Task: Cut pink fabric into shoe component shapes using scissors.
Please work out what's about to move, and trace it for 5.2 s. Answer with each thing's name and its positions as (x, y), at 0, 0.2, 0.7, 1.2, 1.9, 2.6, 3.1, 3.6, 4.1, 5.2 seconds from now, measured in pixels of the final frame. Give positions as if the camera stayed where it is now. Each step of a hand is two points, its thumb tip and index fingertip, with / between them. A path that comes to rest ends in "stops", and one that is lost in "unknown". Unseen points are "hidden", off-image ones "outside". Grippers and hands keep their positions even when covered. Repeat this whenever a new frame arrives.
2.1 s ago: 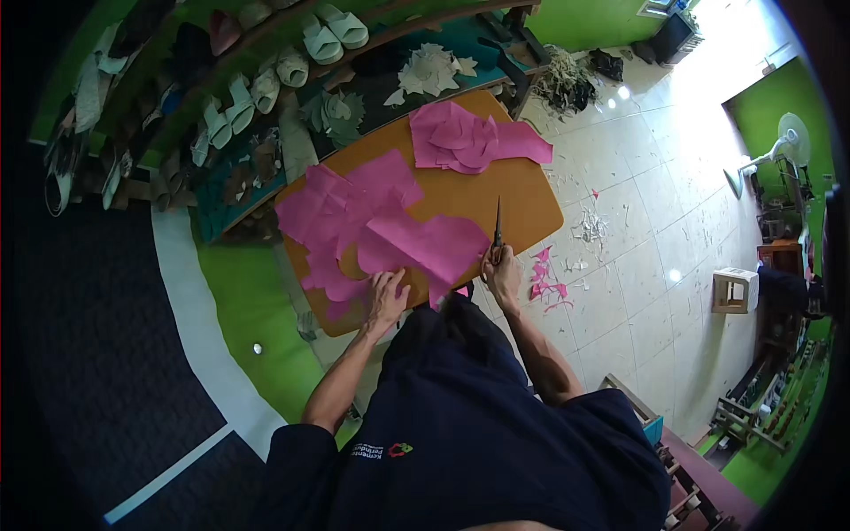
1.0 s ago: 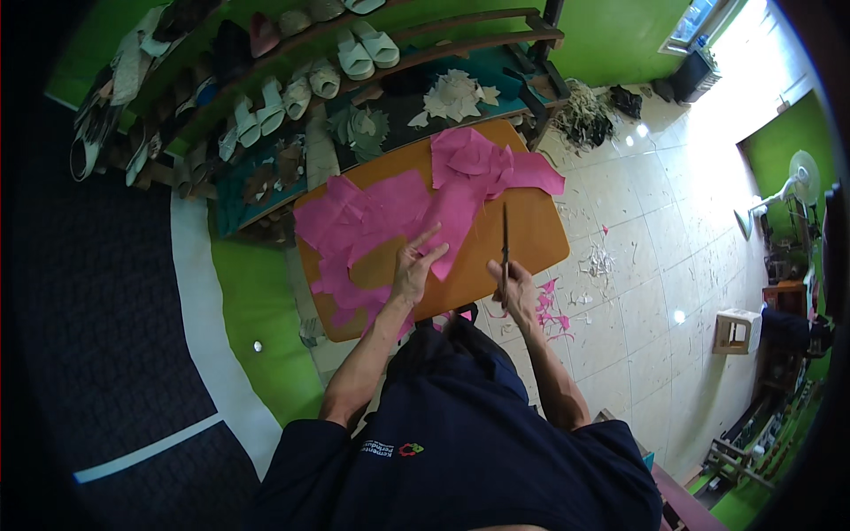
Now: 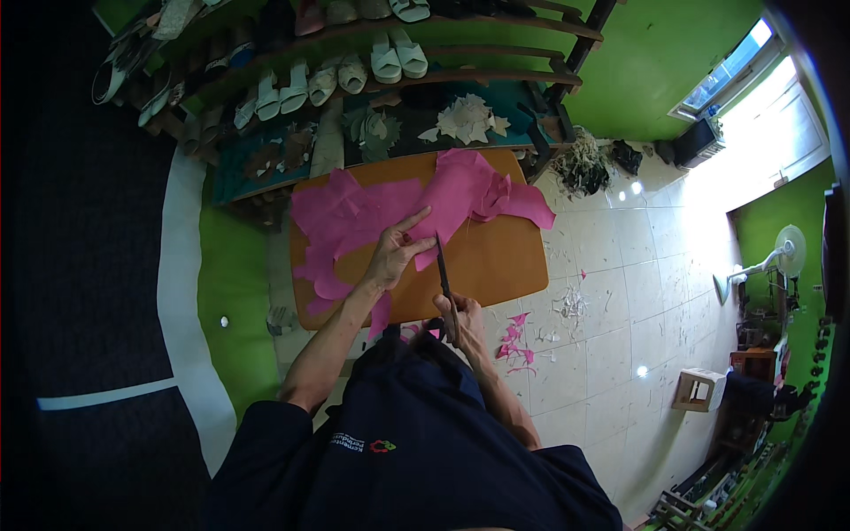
large dark metal scissors: (445, 287) (444, 289) (445, 275) (438, 272) (437, 270) (439, 283) (442, 286) (440, 288) (433, 285) (434, 282)
pink fabric sheet: (449, 202) (449, 203) (452, 208) (450, 216) (443, 227) (428, 224) (430, 231) (439, 240) (435, 235) (445, 244)
left hand: (434, 244)/(431, 211) (429, 238)/(424, 205) (433, 252)/(427, 217) (426, 248)/(421, 212) (421, 250)/(415, 210) (413, 250)/(409, 206) (413, 254)/(416, 207) (417, 266)/(423, 220) (415, 263)/(423, 218) (412, 259)/(418, 226)

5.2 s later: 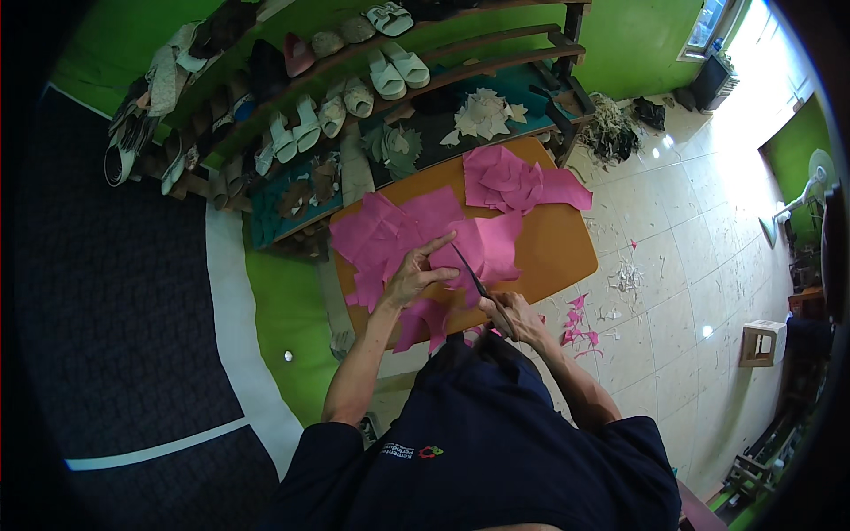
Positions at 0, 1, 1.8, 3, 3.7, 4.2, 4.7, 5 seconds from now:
pink fabric sheet: (485, 248) (466, 248) (461, 251) (444, 239) (425, 240) (431, 234) (475, 206) (469, 206)
curved pink fabric cutout: hidden hidden hidden (426, 287) (452, 279) (457, 299) stops
left hand: (455, 270)/(455, 236) (448, 284)/(461, 242) (451, 283)/(460, 240) (397, 284)/(404, 247) (450, 286)/(443, 262) (443, 253)/(435, 248) (474, 240)/(460, 212) (471, 242)/(456, 212)
right hand: (478, 300)/(485, 309) (478, 313)/(490, 326) (473, 311)/(490, 325) (479, 311)/(493, 321) (483, 294)/(506, 312) (478, 295)/(498, 305) (489, 289)/(496, 308) (480, 280)/(488, 299)

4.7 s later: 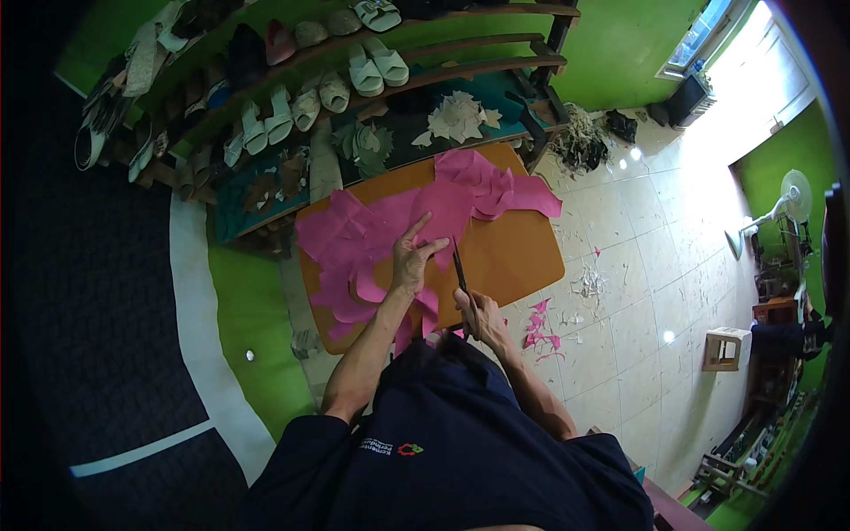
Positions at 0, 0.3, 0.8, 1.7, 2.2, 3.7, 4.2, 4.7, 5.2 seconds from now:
large dark metal scissors: (464, 285) (458, 280) (455, 284) (453, 271) (456, 274) (456, 281) (465, 281) (459, 284) (456, 289)
pink fabric sheet: (446, 210) (441, 209) (436, 211) (450, 225) (449, 235) (435, 238) (435, 233) stops
left hand: (444, 244)/(431, 215) (442, 246)/(427, 214) (438, 241)/(421, 215) (438, 245)/(423, 219) (433, 240)/(417, 213) (429, 255)/(415, 217) (437, 260)/(422, 216) (434, 267)/(429, 221) (426, 256)/(418, 217)

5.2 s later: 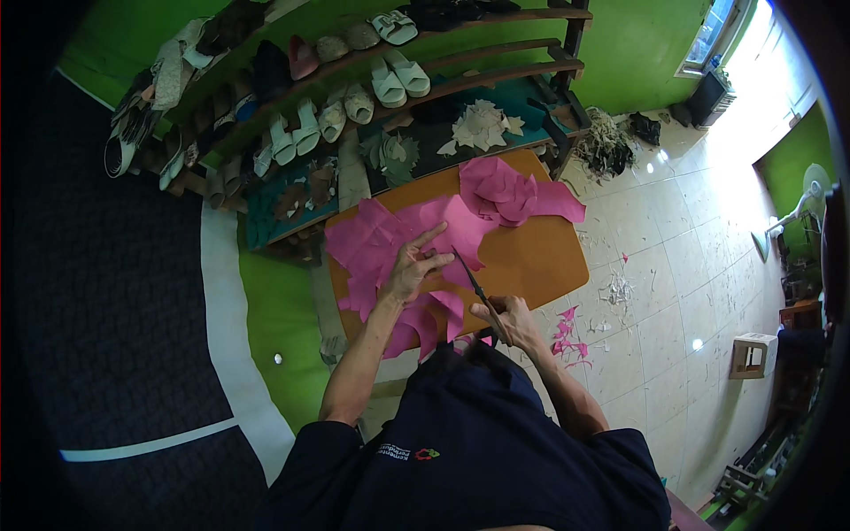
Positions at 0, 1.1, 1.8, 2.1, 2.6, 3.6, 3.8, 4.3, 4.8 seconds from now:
large dark metal scissors: (479, 292) (475, 287) (475, 293) (476, 295) (474, 293) (474, 295) (477, 292) (480, 266) (516, 264)
pink fabric sheet: (464, 235) (466, 251) (469, 258) (465, 247) (465, 245) (464, 243) (470, 243) (479, 241) (487, 242)
curved pink fabric cutout: hidden hidden hidden hidden hidden hidden hidden (446, 270) (404, 273)
left hand: (450, 260)/(443, 223) (440, 258)/(438, 230) (449, 274)/(462, 238) (445, 265)/(454, 234) (449, 273)/(455, 234) (449, 267)/(443, 240) (455, 271)/(452, 247) (446, 255)/(449, 235) (386, 255)/(382, 240)
right hand: (472, 309)/(494, 319) (468, 300)/(485, 316) (471, 308)/(488, 322) (474, 307)/(489, 324) (471, 302)/(485, 323) (467, 302)/(479, 326) (472, 296)/(480, 321) (475, 263)/(486, 291) (500, 269)/(515, 290)

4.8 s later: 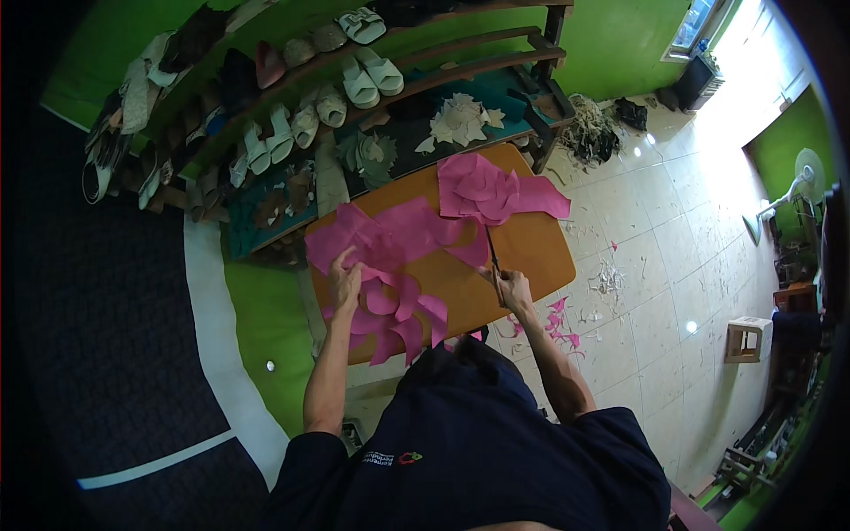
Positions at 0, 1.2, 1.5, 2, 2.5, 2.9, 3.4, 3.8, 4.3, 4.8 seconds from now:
large dark metal scissors: (495, 265) (505, 281) (517, 259) (457, 284) (456, 268) (454, 264) (455, 266) (460, 280) stops
pink fabric sheet: (465, 244) (470, 295) (465, 255) (473, 230) (456, 231) (449, 223) (440, 224) (445, 242) (432, 243) (426, 238)
left hand: (362, 263)/(357, 247) (457, 281)/(456, 267) (452, 252)/(446, 234) (441, 225)/(429, 200) (428, 221)/(415, 195) (426, 218)/(412, 191) (422, 221)/(409, 193) (435, 248)/(422, 217) (437, 259)/(421, 222) (430, 260)/(418, 216)
right hand: (480, 271)/(496, 291) (499, 304)/(504, 302) (504, 283)/(512, 284) (449, 297)/(451, 304) (443, 286)/(462, 297) (440, 281)/(462, 291) (441, 287)/(466, 299) (451, 293)/(462, 304) (451, 299)/(467, 309) (450, 302)/(469, 312)

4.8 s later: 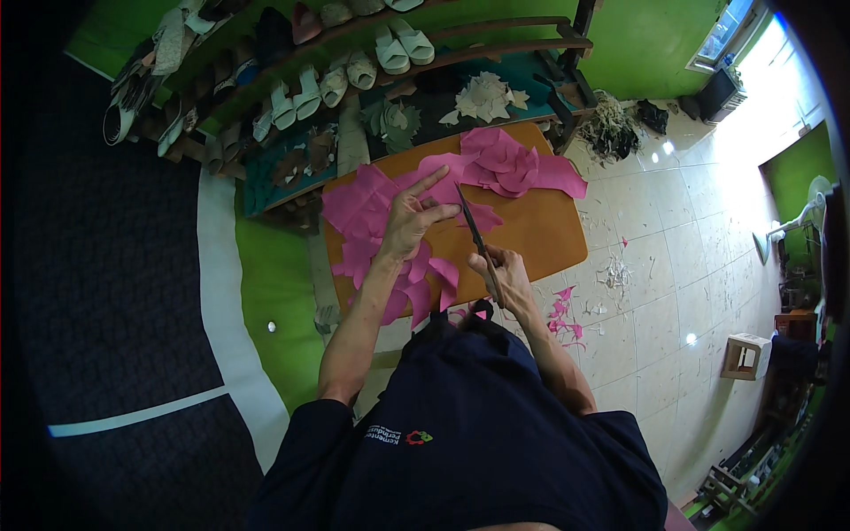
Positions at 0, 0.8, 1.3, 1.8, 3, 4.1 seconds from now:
pink fabric sheet: (452, 190) (450, 180) (467, 190) (467, 191) (470, 196) (462, 189)
left hand: (453, 211)/(446, 171) (448, 213)/(449, 172) (450, 219)/(458, 183) (452, 220)/(459, 183) (453, 218)/(458, 188) (453, 215)/(448, 183)

